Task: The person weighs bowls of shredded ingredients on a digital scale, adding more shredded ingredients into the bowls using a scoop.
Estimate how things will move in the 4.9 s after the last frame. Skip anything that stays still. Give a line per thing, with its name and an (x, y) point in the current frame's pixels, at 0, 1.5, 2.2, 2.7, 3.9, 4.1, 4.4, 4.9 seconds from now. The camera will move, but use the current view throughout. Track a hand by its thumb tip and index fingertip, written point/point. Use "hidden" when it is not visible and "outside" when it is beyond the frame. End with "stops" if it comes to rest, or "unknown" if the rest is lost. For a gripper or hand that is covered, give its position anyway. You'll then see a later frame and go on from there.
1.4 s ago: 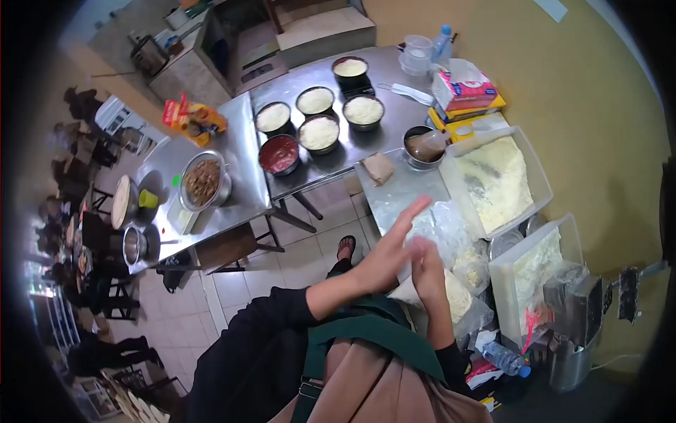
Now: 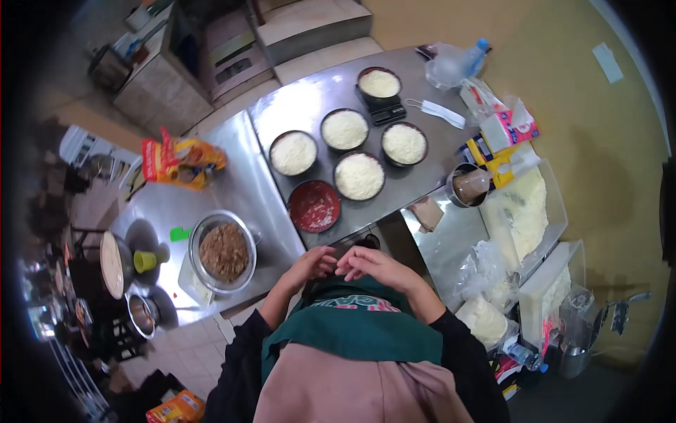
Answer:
black and red bowl of shredded cheese: (379, 85) (379, 85) (379, 85) (379, 85) (378, 83) (382, 67) (390, 82) (416, 103)
left hand: (322, 247)/(334, 253) (349, 160)/(357, 162) (389, 191)/(392, 195) (383, 195)/(389, 199) (362, 91)/(366, 93) (367, 76)/(367, 79) (365, 93)/(372, 91) (382, 120)/(388, 114)
right hand: (350, 260)/(341, 265) (527, 227)/(530, 228) (424, 124)/(415, 111) (411, 114)/(397, 109) (463, 201)/(460, 189) (495, 252)/(495, 243) (550, 332)/(554, 332) (545, 344)/(552, 342)

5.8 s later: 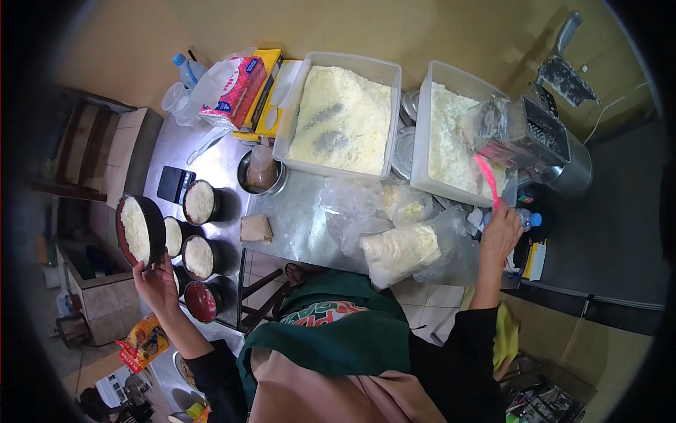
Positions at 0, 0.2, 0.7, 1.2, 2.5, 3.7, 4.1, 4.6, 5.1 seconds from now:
black and red bowl of shredded cheese: (139, 229) (141, 225) (137, 210) (126, 225) (179, 187) (289, 124) (237, 142) (277, 131) (311, 122)
pink plastic scoop: (488, 178) (486, 180) (495, 174) (362, 87) (328, 125) (361, 101) (320, 153) (346, 113) (320, 107)
left hand: (141, 262)/(146, 246) (140, 258)/(147, 244) (137, 241)/(144, 228) (128, 253)/(132, 242) (168, 215)/(166, 208) (265, 136)/(261, 133) (216, 160)/(214, 159) (256, 143)/(248, 143) (281, 136)/(282, 133)
right hand: (497, 210)/(501, 201) (496, 215)/(501, 203) (498, 217)/(508, 207) (374, 101)/(381, 101) (341, 129)/(335, 140) (374, 114)/(379, 115) (332, 153)/(332, 159) (362, 123)/(357, 132) (349, 130)/(341, 108)

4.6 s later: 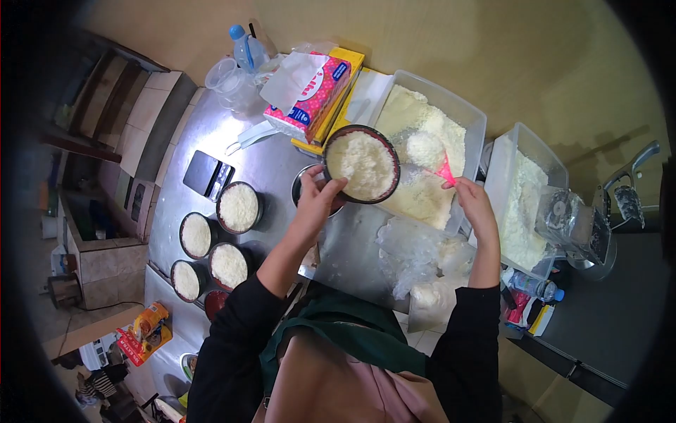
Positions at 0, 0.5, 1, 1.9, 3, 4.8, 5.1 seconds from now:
black and red bowl of shredded cheese: (361, 164) (402, 165) (269, 186) (191, 174) stops
pink plastic scoop: (437, 164) (432, 167) (404, 162) (418, 162) (422, 165) (194, 166) (193, 161)
left hand: (341, 179)/(323, 168) (375, 181)/(367, 168) (238, 208)/(244, 194) (182, 189)/(186, 188) (137, 235)/(135, 225) unknown
right hand: (455, 185)/(445, 189) (461, 208)/(460, 183) (418, 190)/(420, 180) (426, 186)/(429, 181) (427, 186)/(429, 182) (203, 168)/(207, 165) (203, 164)/(209, 162)

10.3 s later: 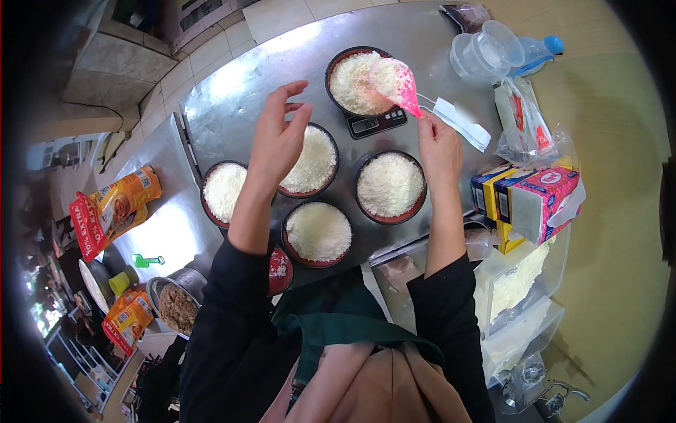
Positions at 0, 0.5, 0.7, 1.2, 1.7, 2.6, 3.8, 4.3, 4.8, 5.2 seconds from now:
black and red bowl of shredded cheese: (361, 81) (366, 82) (362, 81) (285, 78) (309, 87) (298, 85) stops
black and red bowl of shredded cheese: (390, 186) (390, 186) (390, 186) (390, 186) (390, 186) (395, 187) (381, 113) (377, 105) stops
black digital scale: (374, 119) (374, 119) (374, 119) (374, 119) (374, 119) (394, 79) (430, 42) (418, 220) (409, 199) (406, 202)
pink plastic scoop: (400, 88) (527, 178) (558, 271) (516, 294) (502, 291) stops
white face mask: (462, 124) (462, 124) (462, 124) (462, 124) (462, 124) (462, 124) (462, 124) (460, 122) (531, 84) (551, 127)
left hand: (309, 106)/(304, 85) (329, 78)/(329, 73) (324, 80)/(326, 75) (258, 92)/(262, 90) (315, 92)/(297, 72) (420, 99)/(379, 56) (422, 16)/(440, 45) (421, 249)/(406, 198) (411, 237)/(422, 179) (413, 234)/(409, 182)
right hand: (424, 117)/(422, 114) (535, 236)/(522, 220) (551, 313)/(548, 292) (516, 325)/(524, 318) (517, 314)/(527, 307) (399, 220)/(420, 204) (396, 139)/(414, 123) (458, 143)/(461, 140) (538, 112)/(544, 107) (589, 163)/(593, 147)

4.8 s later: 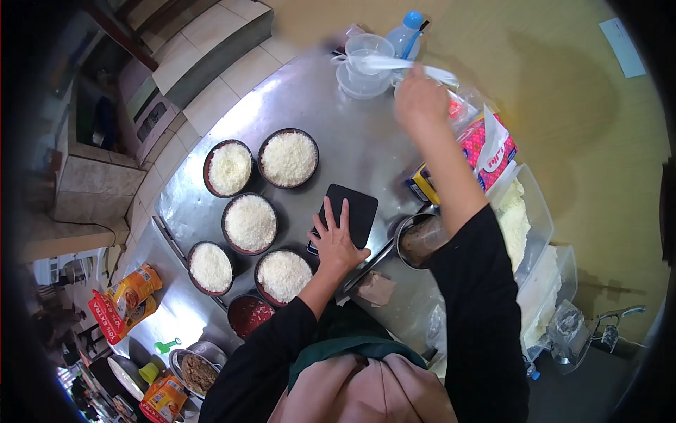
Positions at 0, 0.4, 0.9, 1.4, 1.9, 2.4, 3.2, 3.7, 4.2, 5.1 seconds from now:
nearly empty red bowl: (250, 316) (250, 316) (250, 316) (250, 316) (250, 316) (250, 316) (255, 317) (264, 334) (322, 315) (428, 284)
black digital scale: (344, 221) (346, 225) (348, 236) (360, 260) stops
pink plastic scoop: (493, 265) (493, 265) (493, 265) (493, 265) (492, 263) (492, 259) (521, 238) (505, 236) (499, 209) (469, 250)
white face mask: (407, 68) (436, 93) (430, 95) (424, 98) (424, 98) (424, 98) (424, 98) (424, 98) hidden hidden
left hand: (361, 252)/(345, 200) (364, 249)/(338, 207) (355, 258)/(322, 228) (312, 300)/(289, 272) (273, 354)/(282, 349) (286, 341)/(297, 333) (265, 333)/(269, 326) (271, 353)/(271, 343) (313, 346)/(313, 320) (408, 312)/(405, 282)
right hand: (407, 89)/(415, 81) (463, 97)/(465, 80) (525, 299)/(524, 289) (515, 308)/(516, 298) (492, 290)/(501, 285) (497, 283)/(498, 282) (523, 262)/(525, 256) (508, 259)/(507, 256) (505, 232)/(504, 227) (486, 268)/(475, 269)

